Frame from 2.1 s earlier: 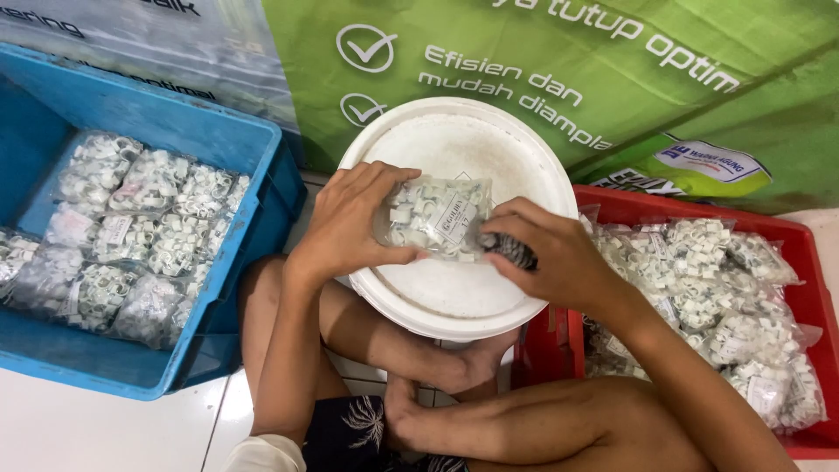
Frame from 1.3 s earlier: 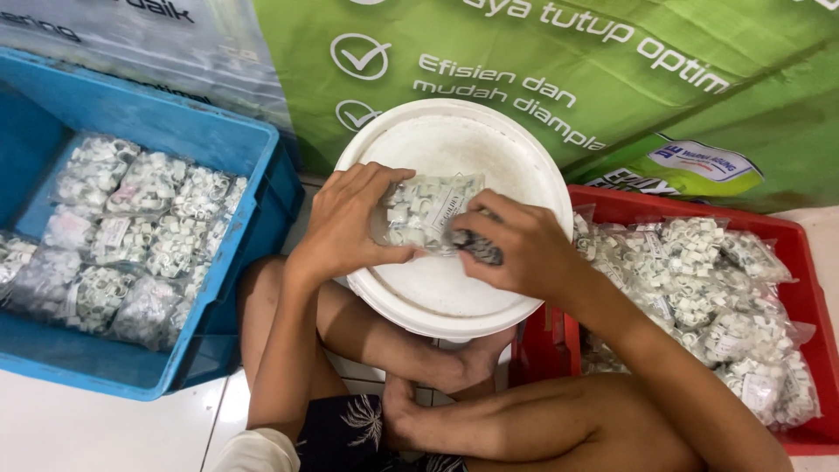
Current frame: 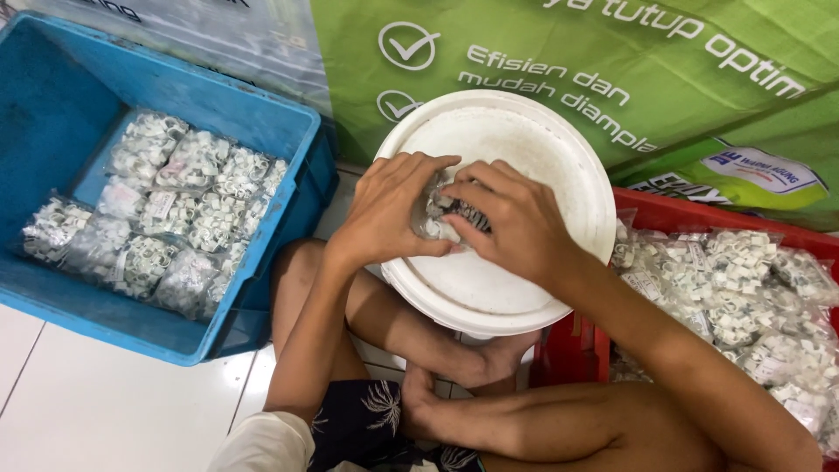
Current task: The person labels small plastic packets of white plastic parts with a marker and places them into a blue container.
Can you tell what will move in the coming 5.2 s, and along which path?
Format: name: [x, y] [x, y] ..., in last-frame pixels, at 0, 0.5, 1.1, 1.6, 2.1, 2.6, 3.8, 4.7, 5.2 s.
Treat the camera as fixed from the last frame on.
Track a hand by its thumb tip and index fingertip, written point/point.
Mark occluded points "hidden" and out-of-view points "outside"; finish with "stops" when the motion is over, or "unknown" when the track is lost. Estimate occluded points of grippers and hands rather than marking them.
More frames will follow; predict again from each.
clear packet of white plastic clips: [448, 210] [469, 205] [471, 207] [473, 205] [472, 204] [472, 205] [461, 197] [469, 195] [461, 210]
gray checkered cloth: [464, 212] [514, 234] [515, 248] [521, 253] [541, 255] [546, 252] [468, 226] [441, 224] [480, 209]
right hand: [451, 217]/[450, 197] [496, 241]/[497, 223] [503, 255]/[497, 242] [514, 261]/[507, 251] [533, 269]/[526, 250] [532, 266]/[529, 244] [450, 231]/[448, 211] [429, 227]/[430, 212] [468, 210]/[467, 190]

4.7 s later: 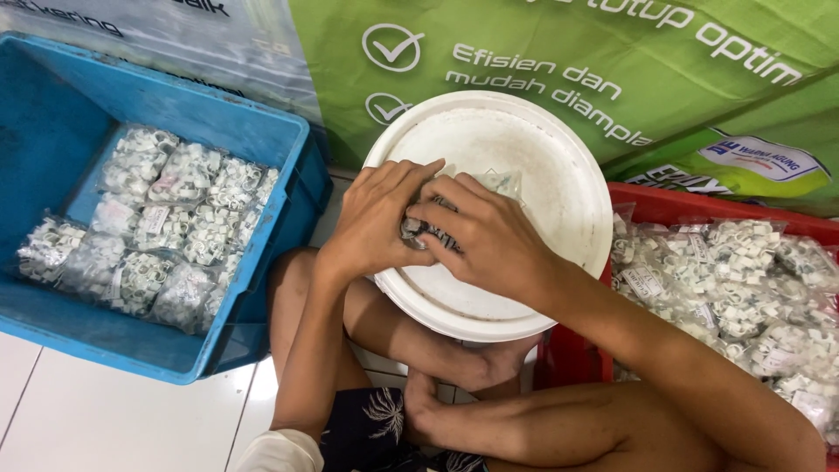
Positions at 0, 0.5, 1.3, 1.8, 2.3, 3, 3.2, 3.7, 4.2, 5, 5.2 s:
clear packet of white plastic clips: [461, 201] [453, 217] [460, 213] [463, 213] [462, 219] [465, 220] [466, 220] [464, 222] stops
gray checkered cloth: [433, 232] [473, 214] [496, 240] [505, 244] [532, 239] [532, 216] [539, 194] [508, 183] [476, 179] [466, 182] [463, 200]
left hand: [438, 252]/[441, 171] [445, 263]/[444, 165] [445, 258]/[446, 167] [445, 255]/[444, 167] [442, 258]/[445, 167] [444, 260]/[444, 163] [441, 261]/[442, 156] stops
right hand: [421, 236]/[421, 220] [460, 216]/[459, 196] [478, 243]/[476, 222] [488, 250]/[485, 229] [511, 249]/[511, 228] [508, 220]/[506, 200] [520, 199]/[523, 179] [493, 189]/[496, 166] [463, 188]/[461, 165] [456, 189]/[452, 169] [447, 207]/[442, 183]

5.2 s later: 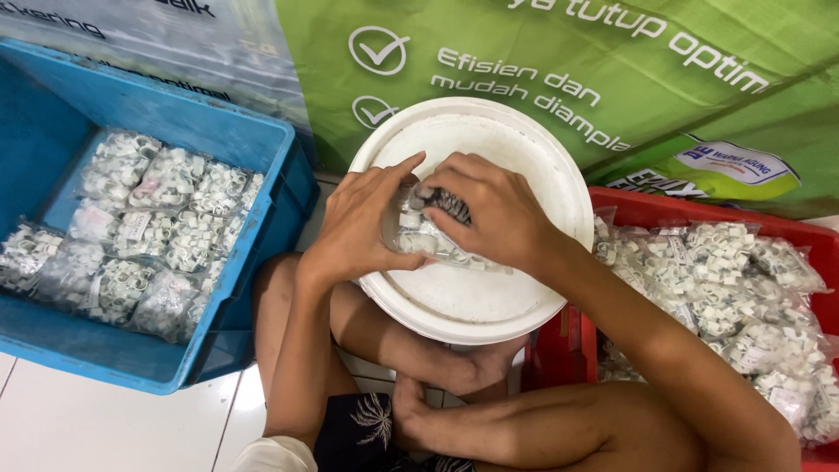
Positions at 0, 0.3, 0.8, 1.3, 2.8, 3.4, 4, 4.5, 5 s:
gray checkered cloth: [446, 203] [475, 187] [491, 213] [492, 231] [520, 247] [470, 254] [443, 240] [445, 236] [480, 254]
right hand: [431, 210]/[425, 187] [461, 195]/[462, 172] [475, 218]/[471, 197] [466, 236]/[463, 214] [498, 270]/[488, 247] [455, 260]/[449, 242] [423, 252]/[422, 229] [431, 245]/[425, 224] [463, 261]/[457, 247]

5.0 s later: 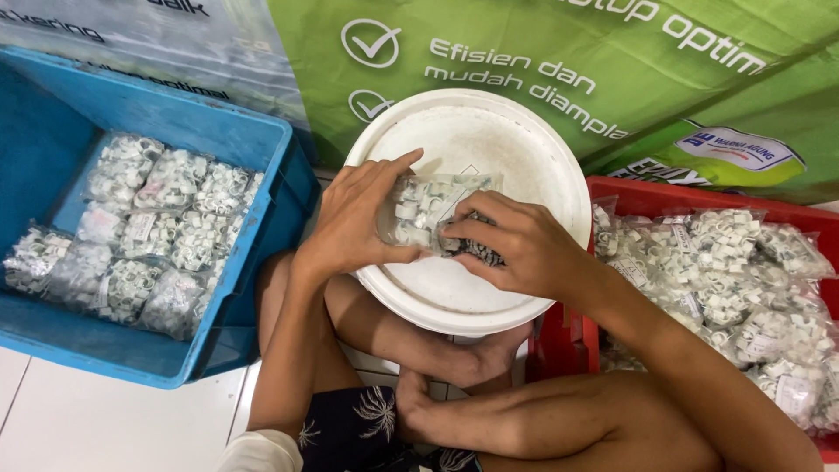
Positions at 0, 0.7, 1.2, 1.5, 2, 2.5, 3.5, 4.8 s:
gray checkered cloth: [475, 245] [450, 244] [459, 249] [491, 239] [490, 246] [469, 247] [465, 243] [491, 249]
right hand: [458, 253]/[452, 239] [447, 257]/[444, 251] [462, 264]/[454, 253] [481, 247]/[478, 230] [480, 253]/[475, 239] [465, 260]/[458, 243] [454, 251]/[453, 236] [487, 261]/[475, 241]

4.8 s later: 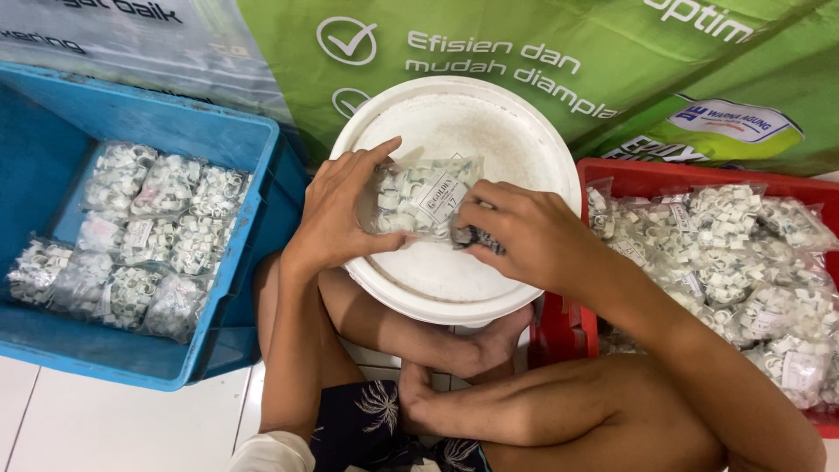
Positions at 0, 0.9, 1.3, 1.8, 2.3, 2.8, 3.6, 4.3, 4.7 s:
gray checkered cloth: [477, 236] [459, 238] [475, 233] [496, 229] [505, 199] [485, 204] [418, 224] [473, 210] [456, 225]
right hand: [473, 249]/[460, 228] [449, 247]/[448, 233] [464, 243]/[463, 230] [484, 246]/[479, 227] [490, 213]/[490, 191] [463, 213]/[464, 193] [401, 236]/[402, 214] [452, 221]/[454, 202] [442, 237]/[439, 216]

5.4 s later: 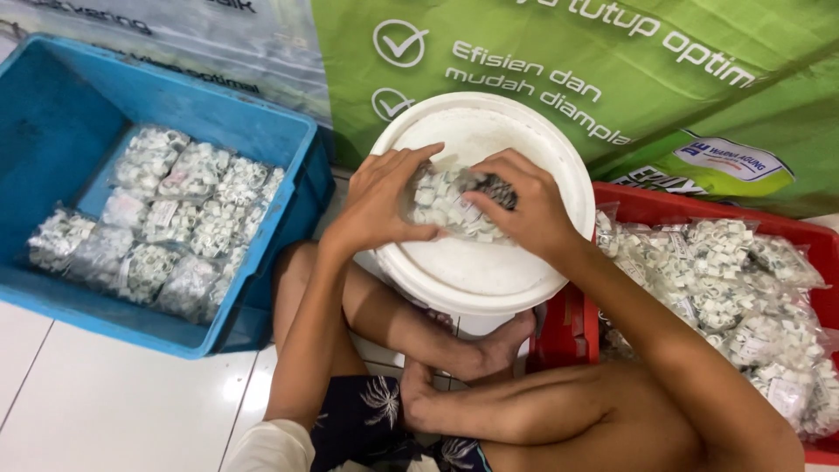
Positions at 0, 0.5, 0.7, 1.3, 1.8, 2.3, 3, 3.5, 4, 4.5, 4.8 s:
clear packet of white plastic clips: [456, 203] [464, 200] [466, 196] [466, 199] [459, 199] [449, 210] [335, 202] [468, 190] [447, 190] [443, 186] [406, 184]
gray checkered cloth: [496, 191] [504, 191] [537, 195] [513, 159] [480, 169] [517, 169] [547, 185] stops
left hand: [438, 239]/[442, 147] [453, 224]/[444, 146] [455, 221]/[445, 145] [453, 222]/[442, 142] [448, 226]/[442, 142] [440, 234]/[430, 151] [321, 263]/[279, 163] [431, 147]/[431, 156] [407, 151]/[416, 157] [404, 146]/[413, 158] [356, 148]/[365, 153]
right hand: [469, 195]/[470, 174] [480, 200]/[484, 177] [511, 202]/[519, 182] [488, 165]/[501, 144] [458, 175]/[467, 152] [494, 174]/[504, 152] [375, 171]/[390, 183] [493, 164]/[496, 191] [479, 173]/[485, 198] [475, 169]/[482, 195] [435, 162]/[453, 191]

